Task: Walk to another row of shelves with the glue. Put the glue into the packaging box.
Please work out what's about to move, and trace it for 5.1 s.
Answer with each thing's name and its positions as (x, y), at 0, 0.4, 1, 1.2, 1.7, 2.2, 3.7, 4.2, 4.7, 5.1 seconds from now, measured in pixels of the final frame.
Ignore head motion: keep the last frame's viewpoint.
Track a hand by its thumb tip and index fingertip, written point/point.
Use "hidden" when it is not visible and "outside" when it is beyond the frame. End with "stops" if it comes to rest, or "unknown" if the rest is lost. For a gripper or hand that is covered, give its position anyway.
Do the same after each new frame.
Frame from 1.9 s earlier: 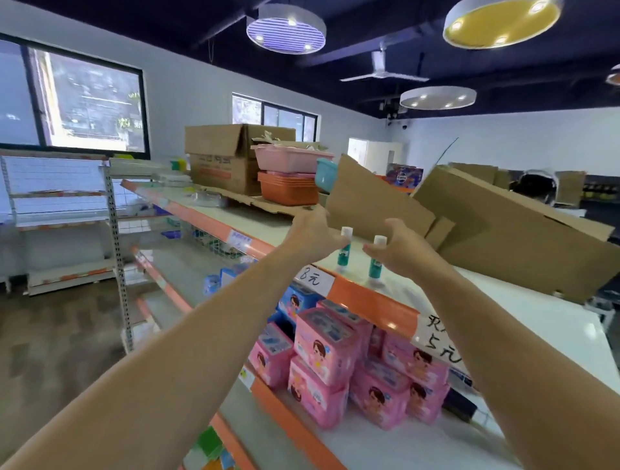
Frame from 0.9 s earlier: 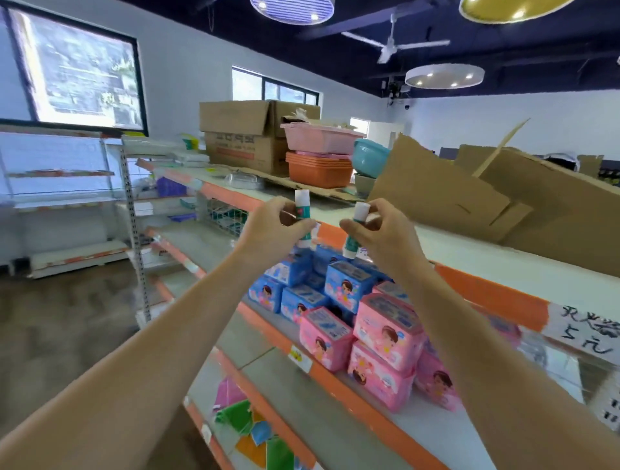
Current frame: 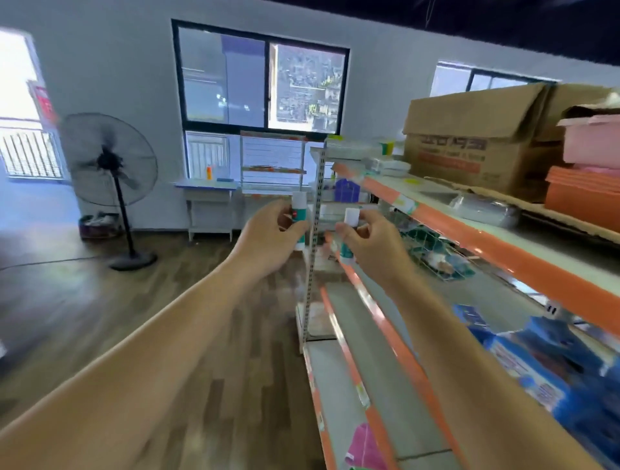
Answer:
green and white glue stick: (299, 217) (243, 196) (210, 162) (219, 159) (248, 154) (263, 149) (342, 139) (355, 139) (368, 140) (376, 143)
green and white glue stick: (349, 234) (270, 199) (228, 163) (236, 161) (258, 152) (266, 149) (334, 139) (346, 140) (361, 139) (371, 144)
left hand: (309, 216)/(306, 210) (248, 195)/(246, 190) (213, 162)/(217, 159) (223, 160)/(224, 158) (250, 153)/(251, 152) (265, 148)/(267, 148) (339, 139)/(340, 136) (351, 137)/(354, 135) (365, 138)/(366, 135) (372, 142)/(373, 138)
right hand: (336, 219)/(339, 222) (262, 192)/(270, 192) (229, 158)/(232, 159) (237, 158)/(240, 158) (258, 149)/(262, 149) (269, 148)/(272, 148) (334, 137)/(336, 133) (345, 136)/(349, 132) (361, 134)/(365, 131) (372, 140)/(374, 139)

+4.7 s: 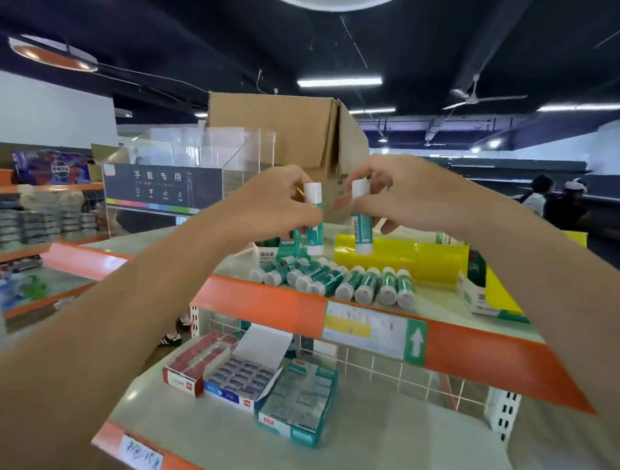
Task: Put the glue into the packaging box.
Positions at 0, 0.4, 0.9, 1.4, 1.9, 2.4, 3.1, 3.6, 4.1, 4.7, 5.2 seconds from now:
green and white glue stick: (314, 219) (246, 222) (242, 193) (250, 178) (265, 189) (264, 198) (266, 202) hidden hidden hidden (276, 222)
green and white glue stick: (362, 217) (304, 228) (269, 200) (266, 200) (276, 211) (277, 228) hidden hidden hidden hidden hidden
green glue box with yellow lid: (281, 249) (281, 249) (281, 249) (281, 249) (281, 249) (280, 245) (283, 245) (281, 245) (284, 246) (304, 246) (304, 245)
left hand: (322, 215)/(322, 198) (255, 228)/(257, 206) (248, 196)/(249, 176) (254, 177)/(255, 149) (263, 190)/(265, 172) (267, 201)/(261, 183) (267, 201)/(268, 185) (257, 204)/(271, 175) (257, 207)/(271, 183) (263, 219)/(281, 188) (270, 223)/(283, 189)
right hand: (350, 200)/(342, 182) (291, 214)/(294, 206) (262, 194)/(269, 169) (260, 194)/(267, 173) (270, 197)/(280, 179) (267, 222)/(280, 208) (249, 185)/(256, 178) (270, 209)/(269, 199) (278, 218)/(281, 211) (295, 217)/(287, 205) (298, 215)/(290, 201)

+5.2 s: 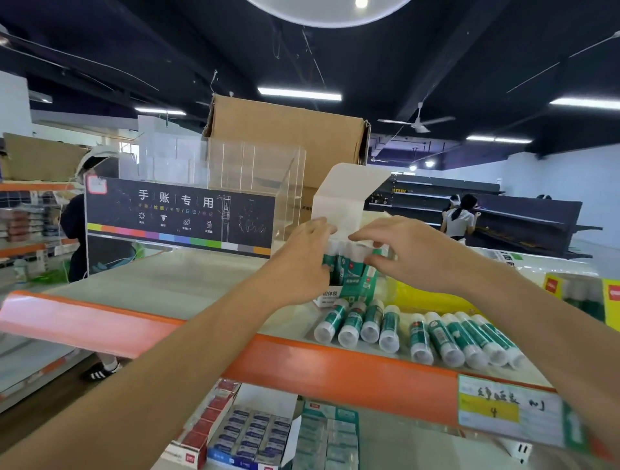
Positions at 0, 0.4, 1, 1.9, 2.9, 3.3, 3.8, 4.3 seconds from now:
green and white glue stick: (353, 325) (353, 325) (354, 314) (339, 244) (355, 245) (359, 235) (338, 252) (336, 255)
left hand: (326, 261)/(336, 220) (326, 269)/(337, 220) (318, 267)/(336, 222) (305, 265)/(328, 235) (304, 262)/(329, 230) (308, 263)/(332, 226) (311, 261)/(330, 231) (312, 265)/(334, 233)
right hand: (364, 254)/(347, 236) (345, 313)/(334, 303) (350, 332)/(334, 317) (341, 235)/(344, 219) (349, 231)/(352, 232) (357, 244)/(340, 233) (334, 258)/(332, 232) (329, 254)/(332, 239)

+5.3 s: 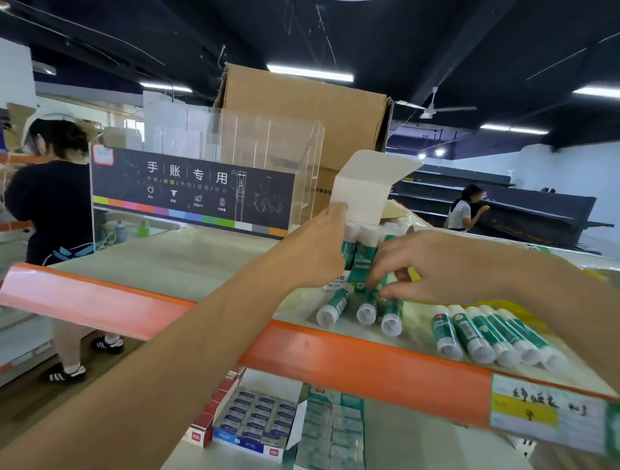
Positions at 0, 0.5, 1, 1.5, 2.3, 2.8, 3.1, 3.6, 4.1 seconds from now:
green and white glue stick: (371, 303) (366, 299) (379, 222) (370, 237) (366, 251) hidden hidden hidden hidden
green and white glue stick: (392, 313) (392, 313) (392, 313) (392, 313) (392, 313) (347, 290) (355, 293) (377, 236) (352, 241)
left hand: (326, 247)/(347, 212) (326, 250)/(350, 206) (330, 251)/(353, 212) (330, 249)/(355, 203) (331, 251)/(354, 203) (328, 251)/(355, 205) (329, 256)/(355, 203) (329, 251)/(354, 200) (326, 252)/(351, 205)
right hand: (375, 291)/(360, 291) (367, 299)/(350, 293) (373, 226)/(357, 215) (375, 232)/(359, 215) (371, 234)/(357, 228) (361, 296)/(345, 283) (370, 302)/(355, 282) (383, 218)/(370, 216) (346, 234)/(354, 224)

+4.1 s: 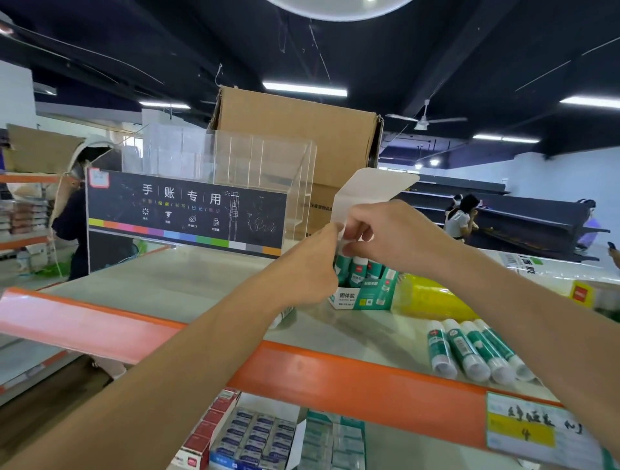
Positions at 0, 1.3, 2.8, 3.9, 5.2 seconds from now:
green and white glue stick: (344, 260) (354, 265) (385, 268) (371, 270) (373, 265)
left hand: (320, 269)/(344, 222) (322, 260)/(340, 217) (340, 230)/(344, 218) (334, 239)/(341, 220) (335, 250)/(343, 218)
right hand: (339, 250)/(347, 241) (361, 251)/(345, 252) (388, 260)/(374, 247) (366, 247)/(331, 243) (414, 253)/(377, 240)

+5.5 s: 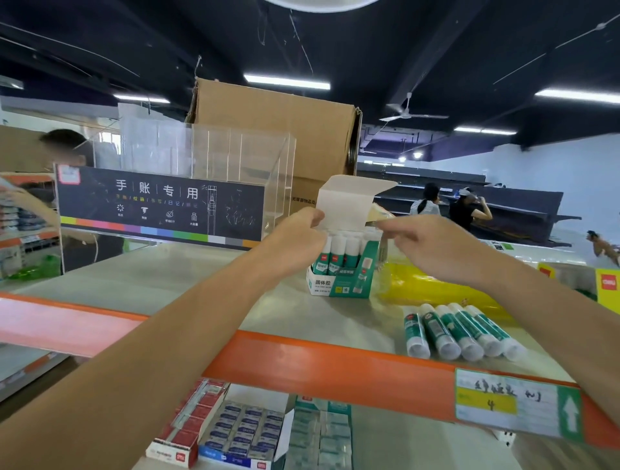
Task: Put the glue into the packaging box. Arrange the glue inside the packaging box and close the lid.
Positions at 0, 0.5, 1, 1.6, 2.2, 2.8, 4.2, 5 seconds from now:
green glue box with yellow lid: (343, 269) (343, 266) (347, 266) (327, 260) stops
left hand: (317, 239)/(322, 208) (314, 217)/(323, 200) (344, 257)/(336, 227) (308, 245)/(315, 224) (325, 244)/(323, 225) (327, 236)/(334, 216) (331, 240)/(324, 238) (306, 248)/(314, 226)
right hand: (395, 231)/(368, 220) (388, 212)/(357, 193) (364, 261)/(356, 224) (326, 257)/(333, 223) (336, 251)/(329, 226) (358, 227)/(338, 227) (345, 250)/(330, 229) (327, 249)/(331, 226)

